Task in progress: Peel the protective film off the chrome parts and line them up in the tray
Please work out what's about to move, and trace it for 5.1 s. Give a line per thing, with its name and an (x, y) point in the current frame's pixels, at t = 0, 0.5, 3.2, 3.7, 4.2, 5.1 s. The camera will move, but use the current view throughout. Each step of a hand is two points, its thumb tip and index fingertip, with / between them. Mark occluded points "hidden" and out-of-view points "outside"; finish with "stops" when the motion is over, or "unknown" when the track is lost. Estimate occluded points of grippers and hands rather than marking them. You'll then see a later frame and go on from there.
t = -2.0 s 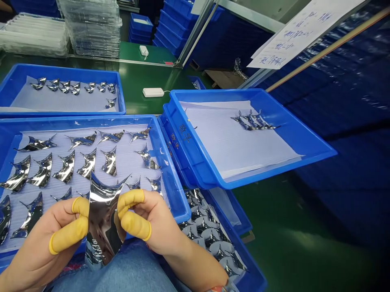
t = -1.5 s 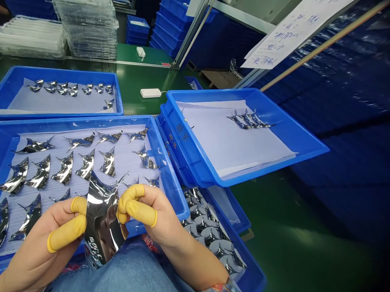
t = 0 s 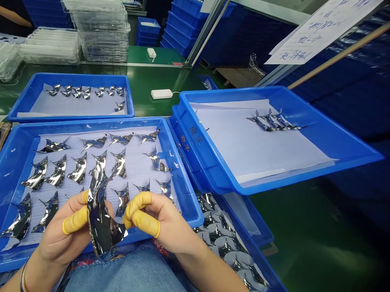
curved chrome part: (104, 217) (108, 209) hidden (138, 161) stops
curved chrome part: (119, 164) (119, 164) (116, 166) (36, 210) (82, 226) (88, 233)
left hand: (92, 209)/(95, 219) (101, 234)/(96, 237) unknown
right hand: (128, 215)/(128, 217) (124, 217)/(127, 218) (113, 159)/(118, 158) (75, 221)/(91, 223) (85, 253)/(101, 244) (96, 246)/(103, 245)

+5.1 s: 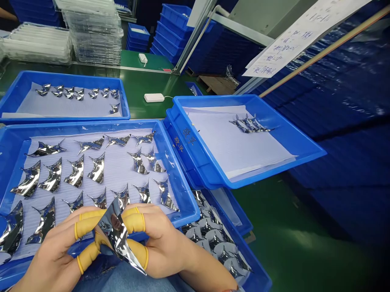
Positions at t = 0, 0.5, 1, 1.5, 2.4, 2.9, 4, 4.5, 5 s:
curved chrome part: (116, 234) (116, 244) (112, 249) (110, 217) (116, 212) (113, 212) (100, 232) (102, 234) (100, 224)
left hand: (104, 242)/(115, 218) (92, 225)/(106, 220) (84, 215)/(102, 210) (98, 238)/(108, 221) (95, 247)/(112, 226) (95, 247)/(104, 247) (90, 224)/(99, 218) (94, 221)/(102, 221) (91, 257)/(87, 257)
right hand: (115, 248)/(120, 247) (113, 243)/(110, 243) (108, 237)/(101, 239) (112, 233)/(112, 234) (129, 205)/(127, 208) (123, 196)/(124, 201) (111, 215)/(116, 219) (107, 225)/(103, 224) (100, 228)/(108, 224)

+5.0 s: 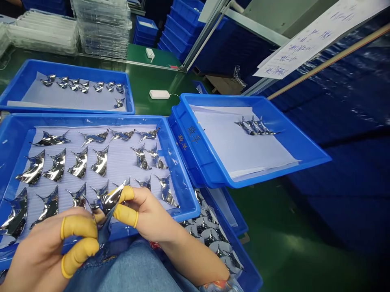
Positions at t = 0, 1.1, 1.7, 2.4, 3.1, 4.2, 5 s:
curved chrome part: (108, 211) (128, 160) (119, 159) stops
curved chrome part: (100, 161) (100, 161) (98, 160) (104, 217) (105, 225) (101, 239) (106, 208)
left hand: (97, 242)/(94, 243) (80, 222)/(89, 208) (73, 217)/(77, 198) (99, 248)/(100, 218) (91, 231)/(98, 209) (85, 212)/(92, 204) (97, 234)/(100, 212)
right hand: (108, 216)/(114, 213) (118, 154)/(124, 152) (97, 162)/(98, 166) (102, 232)/(109, 231) (101, 231)/(107, 235) (96, 229)/(93, 230) (109, 219)/(107, 222)

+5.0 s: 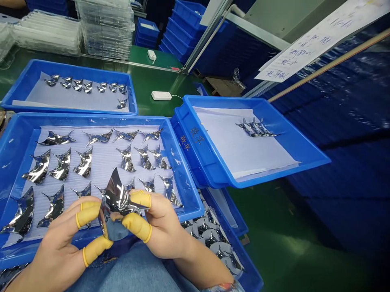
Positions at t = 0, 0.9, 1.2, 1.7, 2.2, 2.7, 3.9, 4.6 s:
curved chrome part: (117, 207) (125, 202) (124, 203) (123, 202) (116, 207) (117, 220) (108, 213) (105, 222)
left hand: (107, 232)/(110, 211) (104, 231)/(113, 222) (103, 230)/(113, 227) (104, 229)/(112, 231) (112, 260)/(114, 221) (98, 237)/(107, 224) (99, 209)/(107, 211) (97, 252)/(103, 258)
right hand: (122, 217)/(119, 221) (136, 198)/(133, 198) (137, 195)/(133, 196) (134, 189)/(134, 196) (112, 202)/(109, 200) (122, 199)/(120, 201) (118, 206)/(112, 209) (110, 221)/(112, 219)

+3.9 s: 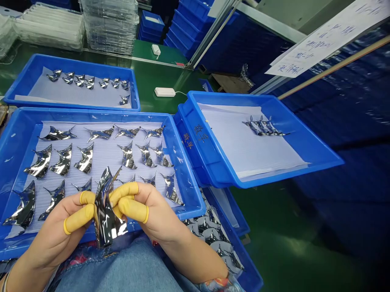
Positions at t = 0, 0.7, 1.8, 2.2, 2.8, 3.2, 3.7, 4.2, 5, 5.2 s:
curved chrome part: (107, 209) (104, 218) (108, 159) (107, 158) stops
curved chrome part: (85, 159) (85, 159) (85, 159) (85, 162) (87, 207) (100, 215) (108, 223) (103, 237) (105, 208) (107, 204)
left hand: (98, 205)/(106, 207) (96, 247)/(101, 254) (94, 215)/(103, 204) (93, 214)/(101, 203) (94, 232)/(94, 209) (99, 231)/(108, 219) (92, 212)/(102, 209) (80, 207)/(92, 204) (100, 241)/(106, 216) (100, 235)/(106, 213)
right hand: (116, 202)/(110, 205) (108, 217)/(111, 215) (98, 155)/(103, 153) (79, 158)/(85, 156) (79, 224)/(91, 225) (95, 240)/(107, 230) (106, 228)/(109, 231) (97, 230)/(93, 229) (110, 210)/(112, 215) (111, 211)/(119, 205)

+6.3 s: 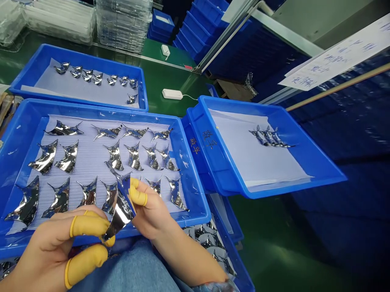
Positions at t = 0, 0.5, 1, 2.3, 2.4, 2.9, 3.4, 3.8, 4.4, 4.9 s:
curved chrome part: (122, 204) (119, 209) (115, 214) (108, 216) (112, 218) (106, 222) (104, 197) (93, 160) (75, 157) (75, 157)
curved chrome part: (68, 158) (68, 158) (68, 158) (68, 158) (68, 158) (68, 158) (68, 158) (68, 158) (72, 153) (94, 206)
left hand: (106, 249)/(113, 227) (94, 251)/(104, 214) (99, 216)/(111, 210) (93, 239)/(93, 241) (91, 247)/(92, 247) (93, 230)/(92, 239) (82, 209)/(95, 204) (89, 219)/(99, 210) (83, 213)/(89, 200) (88, 231)/(87, 208)
right hand: (127, 191)/(127, 192) (119, 197)/(119, 202) (124, 202)/(126, 207) (114, 215)/(118, 216) (113, 213)/(114, 214) (112, 217)/(116, 215) (107, 186)/(114, 191) (90, 152)/(95, 150) (63, 153)/(68, 154) (87, 217)/(88, 222)

